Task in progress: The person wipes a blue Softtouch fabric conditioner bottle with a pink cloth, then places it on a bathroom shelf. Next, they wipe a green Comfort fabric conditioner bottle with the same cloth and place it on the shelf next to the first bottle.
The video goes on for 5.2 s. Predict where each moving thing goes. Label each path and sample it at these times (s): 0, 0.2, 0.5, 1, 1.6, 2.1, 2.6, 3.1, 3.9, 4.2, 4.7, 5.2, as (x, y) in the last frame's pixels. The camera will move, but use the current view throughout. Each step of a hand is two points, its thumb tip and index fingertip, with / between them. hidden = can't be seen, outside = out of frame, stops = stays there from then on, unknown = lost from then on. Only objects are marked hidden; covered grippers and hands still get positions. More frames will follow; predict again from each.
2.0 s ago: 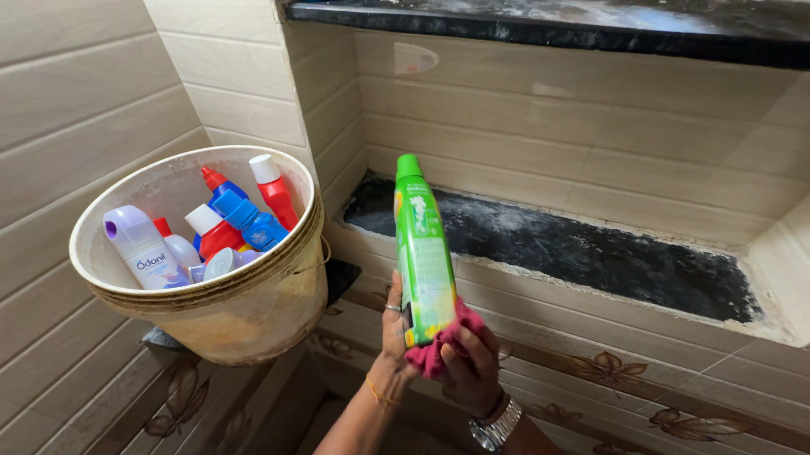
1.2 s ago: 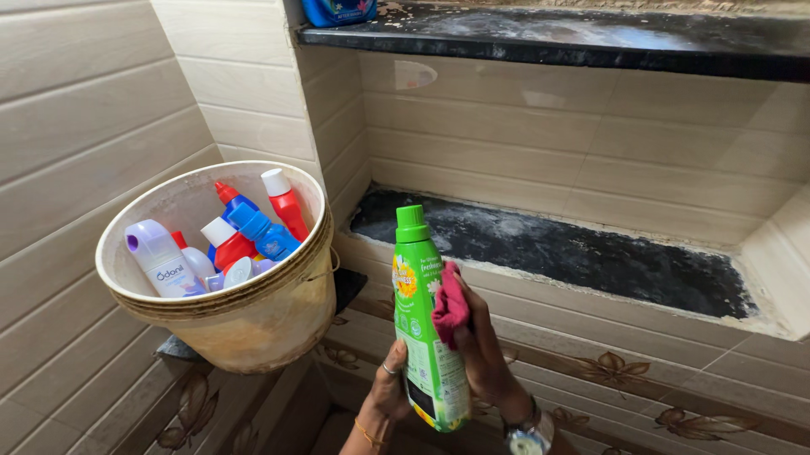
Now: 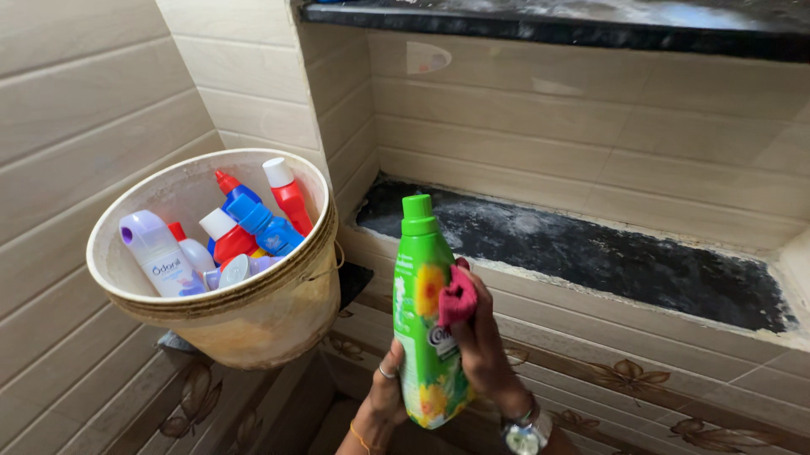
green Comfort fabric conditioner bottle: (430, 316) (428, 316) (435, 325) (448, 327) (422, 301) (432, 282) (473, 356) (461, 338) (436, 320) (426, 285) (436, 293) (445, 289)
pink cloth: (457, 298) (468, 287) (480, 292) (491, 282) (447, 311) (460, 329) (515, 256) (489, 265) (473, 287) (463, 333) (473, 305) (502, 342)
left hand: (390, 343)/(438, 322) (383, 325)/(441, 316) (389, 328)/(444, 319) (400, 334)/(454, 330) (407, 328)/(404, 293) (417, 314)/(404, 273) (442, 366)/(464, 334) (448, 367)/(421, 317) (415, 342)/(410, 304) (414, 307)/(398, 273) (426, 318)/(406, 278) (447, 328)/(423, 285)
right hand: (450, 316)/(462, 269) (467, 305)/(461, 271) (480, 300)/(453, 286) (467, 298)/(462, 269) (432, 339)/(451, 269) (465, 335)/(477, 286) (536, 261)/(489, 218) (476, 276)/(470, 242) (472, 296)/(446, 276) (453, 337)/(466, 289) (469, 308)/(468, 263) (513, 320)/(464, 302)

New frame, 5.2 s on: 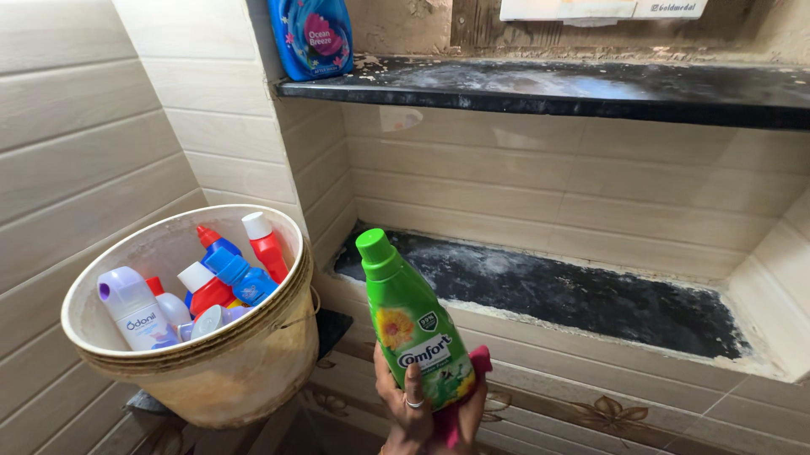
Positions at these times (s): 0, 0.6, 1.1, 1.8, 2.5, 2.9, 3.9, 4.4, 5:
green Comfort fabric conditioner bottle: (413, 329) (411, 357) (426, 395) (433, 417) (411, 334) (419, 310) (390, 96) outside outside
pink cloth: (471, 379) (460, 369) (465, 362) (460, 304) (458, 347) (466, 369) (492, 269) (468, 92) (446, 81)
left hand: (413, 366)/(393, 326) (402, 393)/(383, 350) (394, 400)/(430, 395) (400, 416)/(439, 417) (390, 359)/(396, 352) (410, 348)/(393, 319) (383, 144)/(344, 108) outside outside
right hand: (481, 356)/(433, 341) (465, 376)/(432, 364) (463, 345)/(417, 341) (474, 315)/(411, 301) (456, 353)/(415, 352) (469, 349)/(431, 341) (507, 214)/(485, 234) (393, 26)/(418, 1) (391, 32)/(408, 21)

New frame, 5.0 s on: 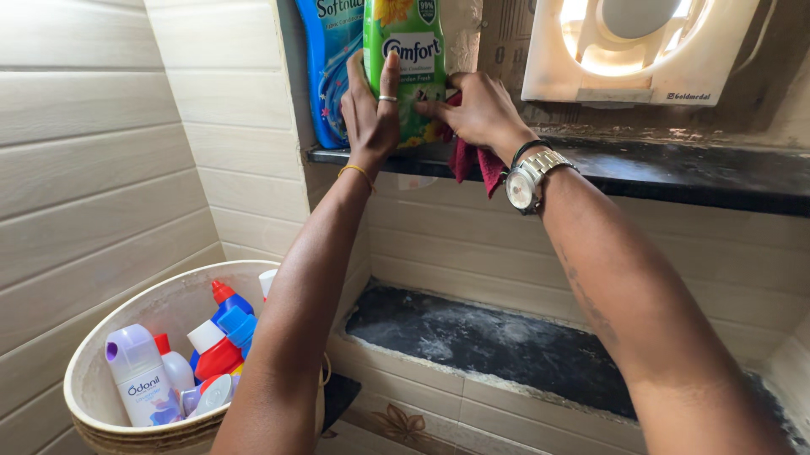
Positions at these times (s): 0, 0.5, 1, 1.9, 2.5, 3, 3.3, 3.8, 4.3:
pink cloth: (471, 154) (463, 157) (456, 163) stops
left hand: (392, 59)/(372, 48) (389, 70)/(369, 61) (398, 75)/(361, 59) (400, 103)/(351, 66) (404, 109)/(354, 72) (410, 115)/(356, 72) (410, 115)/(355, 72) (409, 116)/(355, 73) (410, 119)/(358, 80)
right hand: (421, 110)/(436, 99) (413, 122)/(427, 91) (412, 120)/(428, 87) (410, 111)/(426, 78) (412, 116)/(432, 87) (420, 115)/(438, 96) (420, 115)/(439, 104) (422, 116)/(438, 101) (427, 116)/(440, 109)

